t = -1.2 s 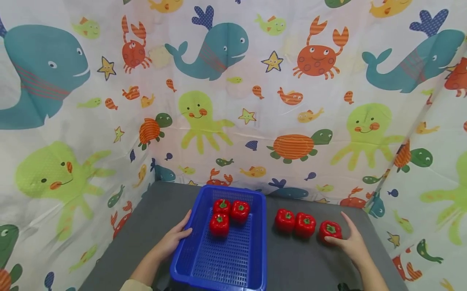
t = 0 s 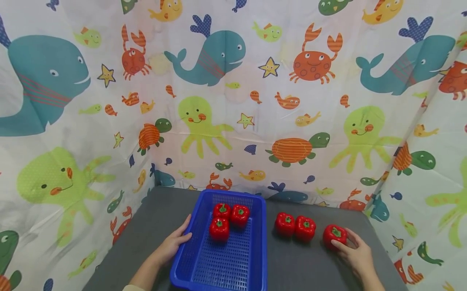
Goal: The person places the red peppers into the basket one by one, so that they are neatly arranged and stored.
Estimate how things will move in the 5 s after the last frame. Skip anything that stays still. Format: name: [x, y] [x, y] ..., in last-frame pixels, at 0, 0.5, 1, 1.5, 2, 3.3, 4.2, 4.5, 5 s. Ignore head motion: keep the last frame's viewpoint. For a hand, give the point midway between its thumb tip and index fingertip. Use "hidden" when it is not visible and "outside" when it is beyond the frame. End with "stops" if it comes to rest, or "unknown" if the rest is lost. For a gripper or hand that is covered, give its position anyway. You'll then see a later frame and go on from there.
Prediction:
red bell pepper: [335, 236] [337, 225] [325, 213] [311, 210] [286, 210] [241, 226] [237, 231] stops
right hand: [340, 231] [344, 220] [332, 208] [317, 204] [292, 205] [245, 223] [239, 229] stops

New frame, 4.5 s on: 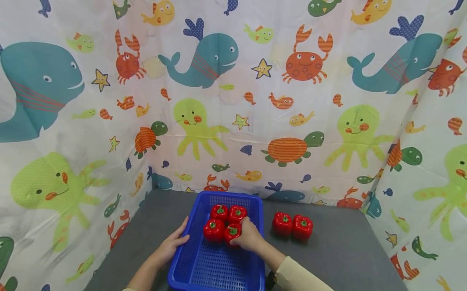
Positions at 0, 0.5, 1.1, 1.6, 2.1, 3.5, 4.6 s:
red bell pepper: [302, 227] [302, 227] [302, 227] [302, 227] [302, 227] [302, 227] [309, 212]
right hand: [236, 230] [236, 231] [242, 233] [266, 214] [292, 208] [306, 223] [314, 208]

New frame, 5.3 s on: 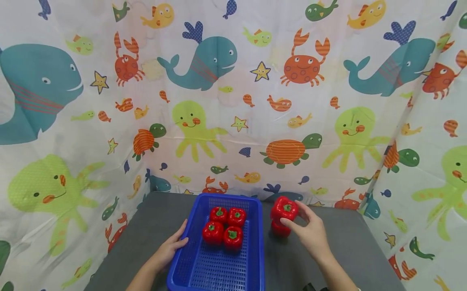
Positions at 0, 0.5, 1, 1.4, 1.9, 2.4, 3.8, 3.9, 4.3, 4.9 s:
red bell pepper: [285, 210] [250, 227] [229, 236] [218, 250] [213, 258] stops
right hand: [289, 207] [254, 223] [234, 233] [222, 247] [217, 258] [215, 252] [278, 210] [280, 209] [285, 213] [284, 221]

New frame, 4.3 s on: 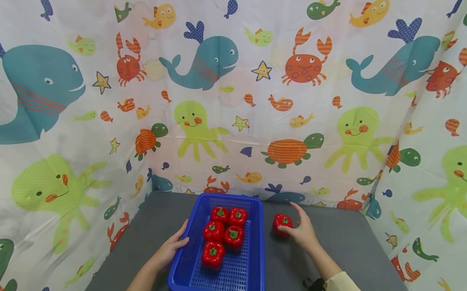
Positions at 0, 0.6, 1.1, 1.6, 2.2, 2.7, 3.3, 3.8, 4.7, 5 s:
red bell pepper: [282, 225] [282, 224] [283, 224] [281, 217] [269, 214] [251, 226] [237, 246] [234, 252] [229, 256] [230, 256]
right hand: [286, 213] [285, 222] [287, 221] [285, 212] [273, 212] [254, 224] [241, 244] [236, 251] [233, 254] [235, 255]

